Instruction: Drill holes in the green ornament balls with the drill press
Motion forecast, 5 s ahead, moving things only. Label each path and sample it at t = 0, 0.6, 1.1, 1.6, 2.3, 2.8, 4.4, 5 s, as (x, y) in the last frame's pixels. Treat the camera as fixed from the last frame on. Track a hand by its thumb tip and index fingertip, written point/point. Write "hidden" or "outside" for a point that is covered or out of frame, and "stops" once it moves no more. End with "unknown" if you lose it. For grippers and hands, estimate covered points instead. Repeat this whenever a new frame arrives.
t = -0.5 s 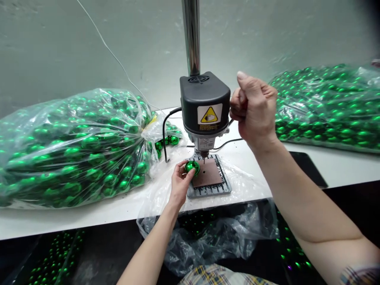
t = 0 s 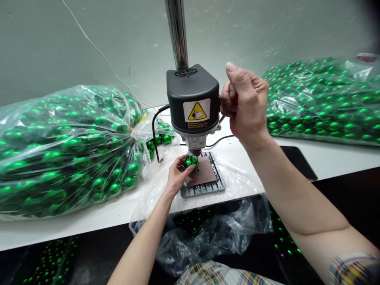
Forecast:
green ornament ball: (192, 163) (199, 167) (200, 167) (199, 167) (200, 167) (200, 168) hidden hidden
drill press feed lever: (223, 117) (223, 118) (223, 120) (223, 124) (223, 134) (224, 140) (221, 117) (222, 118)
left hand: (195, 165)/(189, 156) (202, 172)/(198, 160) (204, 171)/(197, 160) (205, 171)/(196, 162) (204, 173)/(197, 162) (205, 173)/(197, 162) (173, 139)/(171, 133) (177, 162)/(178, 157)
right hand: (235, 45)/(238, 98) (232, 47)/(238, 98) (229, 63)/(240, 106) (227, 82)/(238, 118) (235, 130)/(245, 154) (227, 150)/(245, 166) (227, 66)/(239, 103) (229, 66)/(238, 101)

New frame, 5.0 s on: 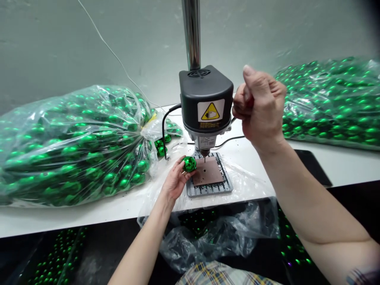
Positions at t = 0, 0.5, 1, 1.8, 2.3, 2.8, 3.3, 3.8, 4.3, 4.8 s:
green ornament ball: (190, 164) (200, 164) (206, 167) (206, 167) (206, 167) (211, 219) hidden hidden hidden hidden
green ornament ball: hidden hidden hidden hidden hidden hidden hidden (174, 169) (198, 162) (205, 164)
drill press feed lever: (234, 118) (235, 119) (234, 119) (235, 135) (234, 139) (233, 121) (232, 121) (235, 120) stops
left hand: (185, 161)/(185, 156) (203, 169)/(196, 157) (210, 173)/(204, 160) (211, 174)/(204, 159) (211, 174)/(203, 160) (214, 231)/(217, 212) (166, 152)/(171, 150) (174, 167)/(165, 160) (202, 164)/(195, 155) (208, 169)/(201, 159)
right hand: (245, 66)/(251, 101) (249, 64)/(252, 100) (251, 59)/(253, 102) (242, 141)/(257, 161) (235, 157)/(254, 170) (241, 72)/(250, 107) (242, 76)/(251, 110) (250, 69)/(255, 108) (255, 67)/(255, 106) (250, 70)/(254, 108)

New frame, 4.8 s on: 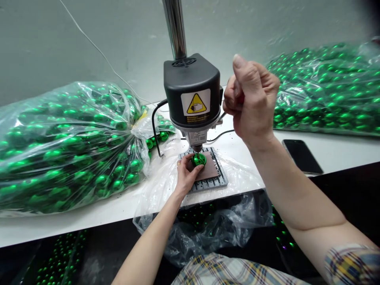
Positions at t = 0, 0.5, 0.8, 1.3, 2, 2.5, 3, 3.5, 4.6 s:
drill press feed lever: (224, 114) (224, 116) (224, 123) (225, 129) (224, 107) (223, 109) (222, 121) (224, 130) (221, 112)
left hand: (202, 165)/(195, 155) (204, 167)/(197, 156) (205, 168)/(196, 156) (204, 168)/(197, 157) (205, 169)/(195, 158) (205, 168)/(196, 157) (205, 168)/(196, 157) (205, 168)/(196, 158) (156, 153)/(163, 147)
right hand: (235, 54)/(242, 99) (235, 59)/(245, 103) (237, 102)/(244, 137) (231, 140)/(248, 157) (216, 41)/(233, 77) (219, 46)/(236, 83) (235, 90)/(241, 126) (233, 143)/(248, 158) (228, 62)/(238, 93)

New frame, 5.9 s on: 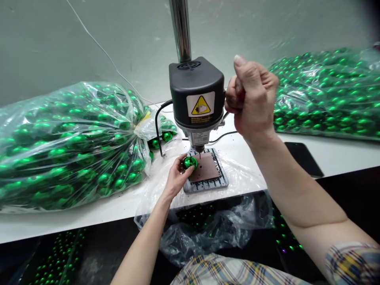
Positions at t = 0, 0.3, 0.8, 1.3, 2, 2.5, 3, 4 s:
green ornament ball: (190, 164) (196, 162) (201, 163) (201, 163) (201, 164) (191, 175) (200, 216) hidden
drill press feed lever: (227, 113) (228, 113) (227, 114) (226, 125) (225, 124) (226, 117) stops
left hand: (194, 166)/(187, 156) (199, 167)/(194, 157) (206, 169)/(199, 155) (207, 169)/(199, 155) (206, 169)/(199, 155) (198, 180)/(186, 169) (207, 225)/(197, 201) (158, 159)/(153, 152)
right hand: (240, 48)/(245, 94) (242, 43)/(245, 92) (239, 45)/(244, 91) (241, 109)/(247, 141) (241, 101)/(246, 133) (234, 70)/(244, 101) (233, 75)/(243, 103) (234, 70)/(242, 103)

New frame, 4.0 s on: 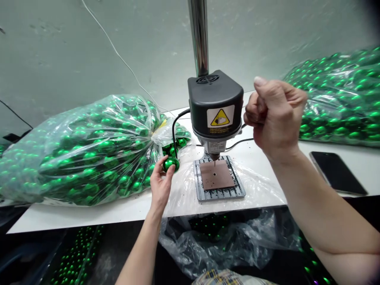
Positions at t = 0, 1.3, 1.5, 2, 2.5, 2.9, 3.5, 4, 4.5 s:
green ornament ball: (171, 164) (216, 170) (216, 170) (216, 169) (216, 170) (211, 180) hidden hidden hidden
green ornament ball: hidden hidden hidden hidden hidden hidden hidden (166, 163) (203, 167)
drill press feed lever: (245, 125) (247, 126) (247, 128) (246, 135) (246, 127) (246, 122) (243, 123) (244, 122) (247, 123)
left hand: (174, 163)/(169, 156) (221, 176)/(212, 162) (220, 176)/(213, 163) (221, 176)/(213, 163) (221, 176)/(213, 163) (219, 188)/(211, 176) (173, 155)/(179, 151) (169, 164)/(162, 154) (205, 168)/(198, 160)
right hand: (255, 82)/(264, 113) (265, 70)/(269, 112) (260, 83)/(269, 121) (263, 127)/(271, 154) unknown

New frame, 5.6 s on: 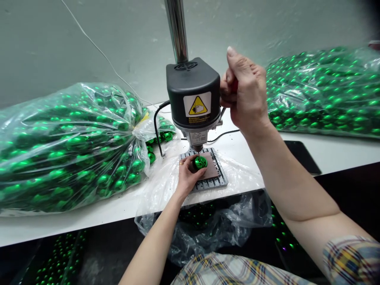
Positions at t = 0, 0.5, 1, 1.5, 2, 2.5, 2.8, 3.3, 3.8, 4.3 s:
green ornament ball: (201, 163) (200, 163) (200, 163) (200, 164) (201, 201) hidden hidden hidden hidden hidden
green ornament ball: (151, 158) (151, 158) (151, 158) (151, 158) (151, 158) (145, 155) (142, 154) (182, 161) (195, 159) (200, 163)
drill press feed lever: (223, 110) (222, 124) (224, 127) (224, 132) (222, 115) (221, 114) (222, 115) (224, 114) stops
left hand: (205, 168)/(198, 156) (205, 169)/(197, 157) (205, 169)/(197, 157) (205, 169)/(197, 157) (205, 202)/(198, 187) (160, 158)/(160, 158) (152, 155)/(147, 147) (182, 160)/(177, 154) (199, 163)/(192, 153) (204, 166)/(193, 155)
right hand: (234, 34)/(235, 85) (240, 102)/(244, 138) (235, 132)/(248, 151) (231, 143)/(246, 159) (230, 56)/(238, 98) (228, 60)/(238, 100) (232, 59)/(238, 99) (235, 57)/(239, 96) stops

